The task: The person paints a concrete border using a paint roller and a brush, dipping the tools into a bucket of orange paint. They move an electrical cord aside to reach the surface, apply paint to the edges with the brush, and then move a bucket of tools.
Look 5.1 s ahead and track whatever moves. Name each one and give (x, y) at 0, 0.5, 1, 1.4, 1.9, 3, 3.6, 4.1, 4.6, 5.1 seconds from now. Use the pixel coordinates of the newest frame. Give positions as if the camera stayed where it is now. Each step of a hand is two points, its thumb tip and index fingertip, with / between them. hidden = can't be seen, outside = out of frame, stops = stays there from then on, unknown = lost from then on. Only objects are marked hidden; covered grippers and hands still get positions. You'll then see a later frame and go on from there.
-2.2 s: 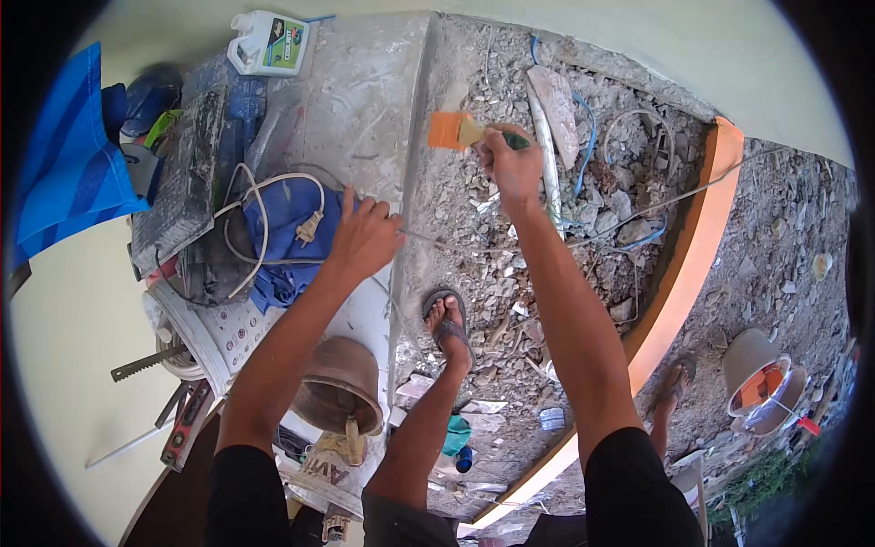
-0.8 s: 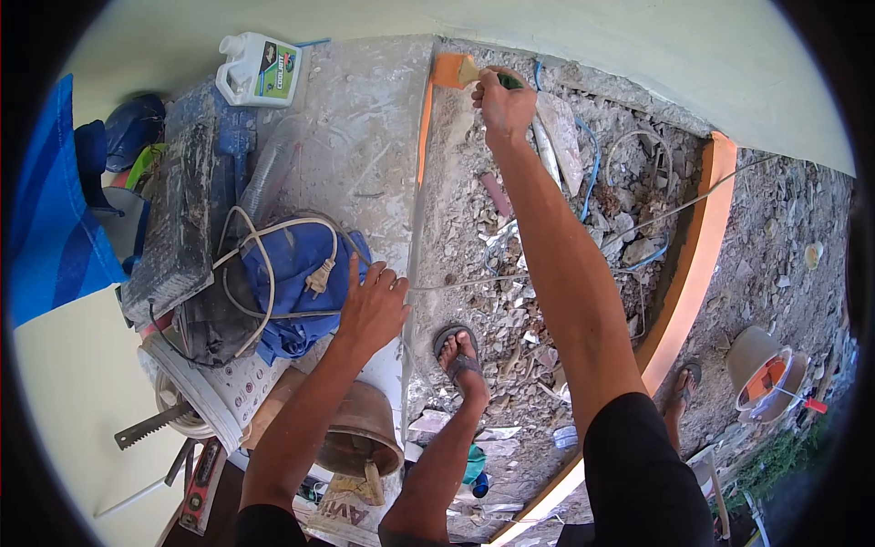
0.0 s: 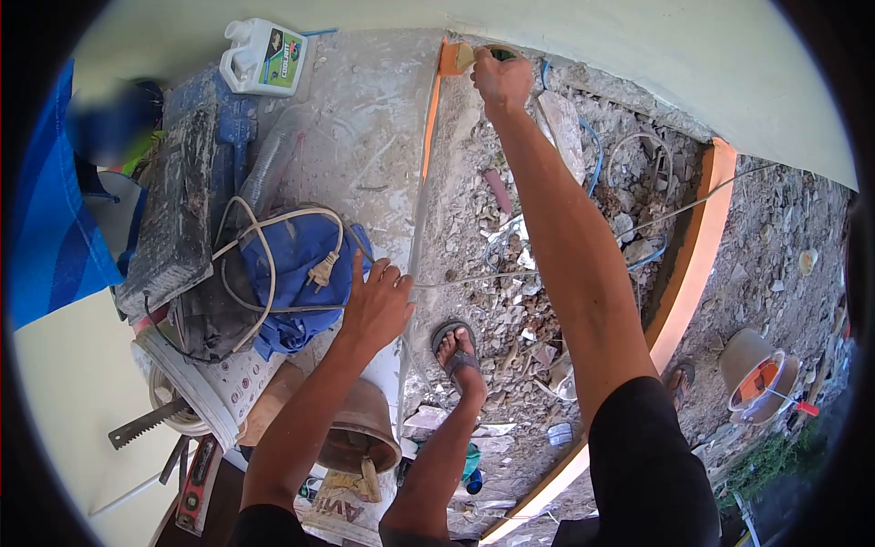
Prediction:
paintbrush with orange bristles: (466, 57) (463, 135) (447, 253) (462, 154) (444, 266) (536, 307) (492, 85) (458, 103) (473, 54) (464, 45)
grey electrical cord: (413, 284) (408, 289) (404, 290) (403, 290) (400, 293) (429, 174) (412, 271) stops
left hand: (409, 307)/(406, 282) (406, 310)/(404, 286) (404, 313)/(403, 287) (405, 315)/(404, 289) (402, 317)/(402, 293) (439, 188)/(438, 176) (411, 277)/(415, 267) (407, 281)/(411, 272) stops
right hand: (480, 54)/(481, 57) (479, 137)/(476, 133) (463, 248)/(460, 248) (476, 157)/(474, 154) (457, 268)/(454, 265) (562, 321)/(556, 314) (511, 88)/(508, 85) (477, 99)/(474, 98) (485, 54)/(484, 55) (479, 43)/(481, 51)

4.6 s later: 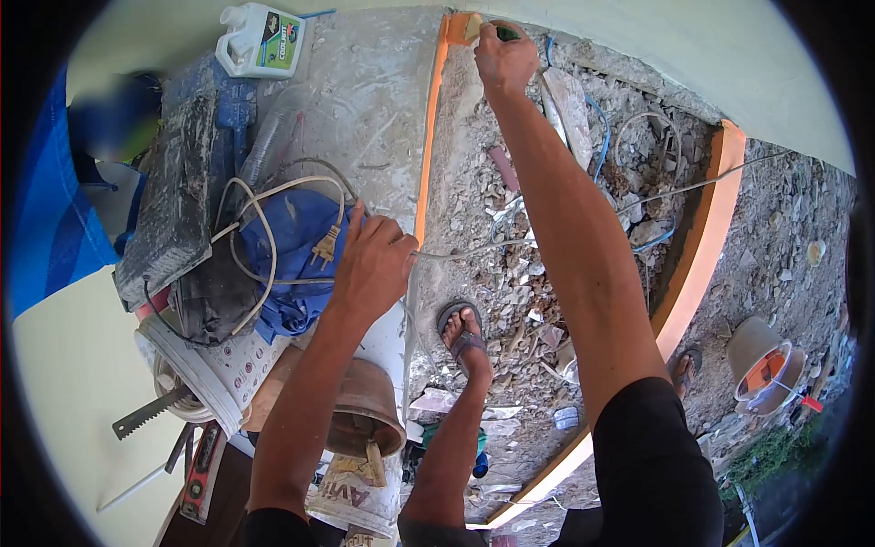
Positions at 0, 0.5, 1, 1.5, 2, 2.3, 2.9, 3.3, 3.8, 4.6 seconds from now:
paintbrush with orange bristles: (474, 29) (465, 21) (463, 73) (516, 222) (481, 176) (456, 156) (440, 256) (435, 285) (453, 243) (445, 286)
grey electrical cord: (416, 253) (416, 255) (415, 242) (436, 69) (418, 97) stops
left hand: (408, 259)/(412, 249) (406, 260)/(408, 251) (410, 249)/(414, 239) (447, 71)/(431, 45) (460, 500)/(437, 480) (481, 506)/(454, 487) (483, 505)/(461, 489) (491, 508)/(471, 493) stops
right hand: (487, 29)/(486, 30) (480, 18)/(483, 26) (483, 70)/(481, 70) (533, 235)/(531, 225) (492, 186)/(495, 177) (460, 168)/(465, 159) (450, 264)/(452, 255) (444, 298)/(447, 288) (457, 260)/(459, 251) (451, 292)/(455, 282)

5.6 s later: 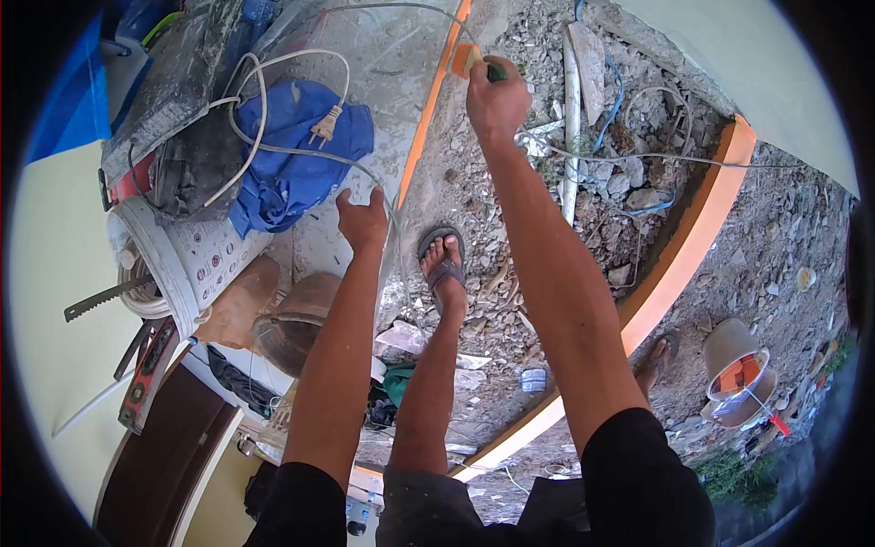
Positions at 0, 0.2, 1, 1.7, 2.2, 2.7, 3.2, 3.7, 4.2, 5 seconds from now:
paintbrush with orange bristles: (474, 62) (462, 56) (493, 231) (421, 208) (415, 245) (412, 235) (415, 229) (394, 312) (437, 177) (400, 299)
grey electrical cord: (375, 178) (375, 179) (375, 268) (344, 399) (343, 396) (344, 393) (336, 392) stops
left hand: (379, 190)/(347, 192) (384, 185)/(368, 188) (393, 271)/(387, 273) (357, 395)/(356, 393) (359, 394)/(358, 395) (357, 389)/(360, 390) (348, 387)/(350, 388) stops
right hand: (480, 66)/(486, 65) (472, 60)/(475, 62) (511, 240)/(512, 235) (427, 222)/(431, 210) (425, 248)/(426, 240) (421, 248)/(422, 238) (424, 236)/(423, 228) (403, 313)/(403, 305) (446, 191)/(444, 178) (409, 307)/(410, 297)

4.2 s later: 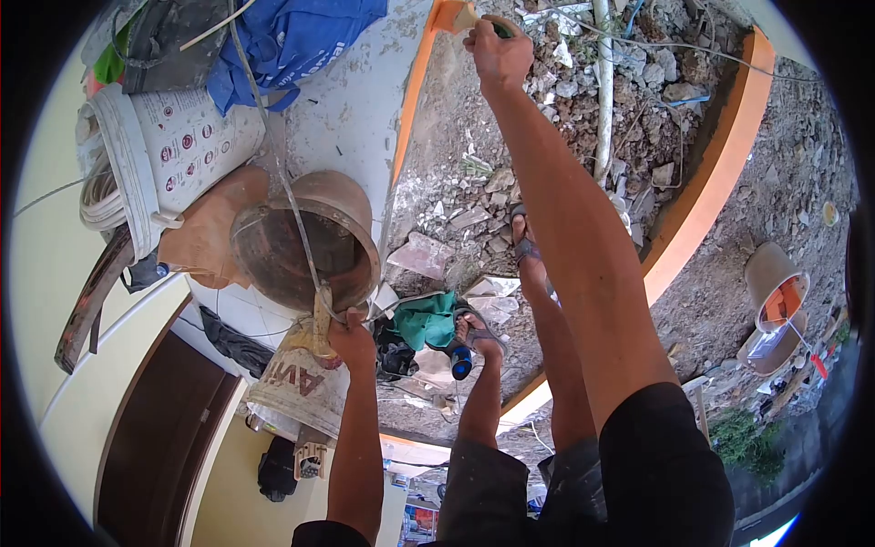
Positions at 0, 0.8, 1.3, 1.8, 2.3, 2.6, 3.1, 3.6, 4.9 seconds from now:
paintbrush with orange bristles: (468, 19) (422, 177) (406, 255) (418, 210) (421, 200) (417, 218) (405, 251) (434, 277) (558, 378)
grey electrical cord: (335, 317) (334, 308) (333, 305) (333, 306) (333, 306) (333, 306) (333, 305) (341, 302) (465, 152)
brown bucket with trowel: (308, 245) (308, 245) (308, 245) (308, 245) (308, 245) (308, 245) (308, 245) (308, 245) (281, 204)
left hand: (351, 309)/(356, 313) (349, 307)/(353, 312) (349, 308)/(354, 312) (348, 306)/(352, 311) (348, 306)/(354, 311) (348, 306)/(353, 311) (348, 306)/(353, 311) (356, 304)/(360, 309) (315, 253)/(331, 240)
right hand: (480, 30)/(476, 25) (435, 184)/(434, 176) (416, 260)/(414, 251) (426, 227)/(425, 217) (433, 212)/(430, 202) (427, 232)/(426, 220) (416, 263)/(414, 254) (444, 284)/(443, 276) (592, 407)/(583, 390)

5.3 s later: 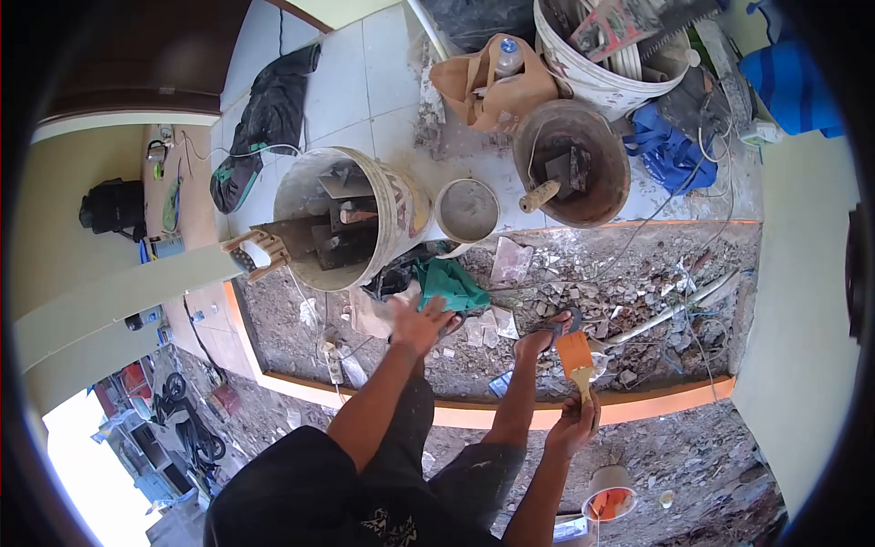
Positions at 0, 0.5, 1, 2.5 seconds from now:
paintbrush with orange bristles: (581, 375) (540, 359) (522, 348) (508, 340)
white Avian bucket of tools: (349, 217) (338, 198) (347, 126) (332, 166)
left hand: (392, 294)/(422, 289) (316, 258)/(328, 246) (322, 174)/(336, 168) (428, 303)/(428, 297)
right hand: (592, 402)/(590, 388) (554, 384)/(552, 372) (535, 371)/(534, 360) (523, 354)/(521, 346)

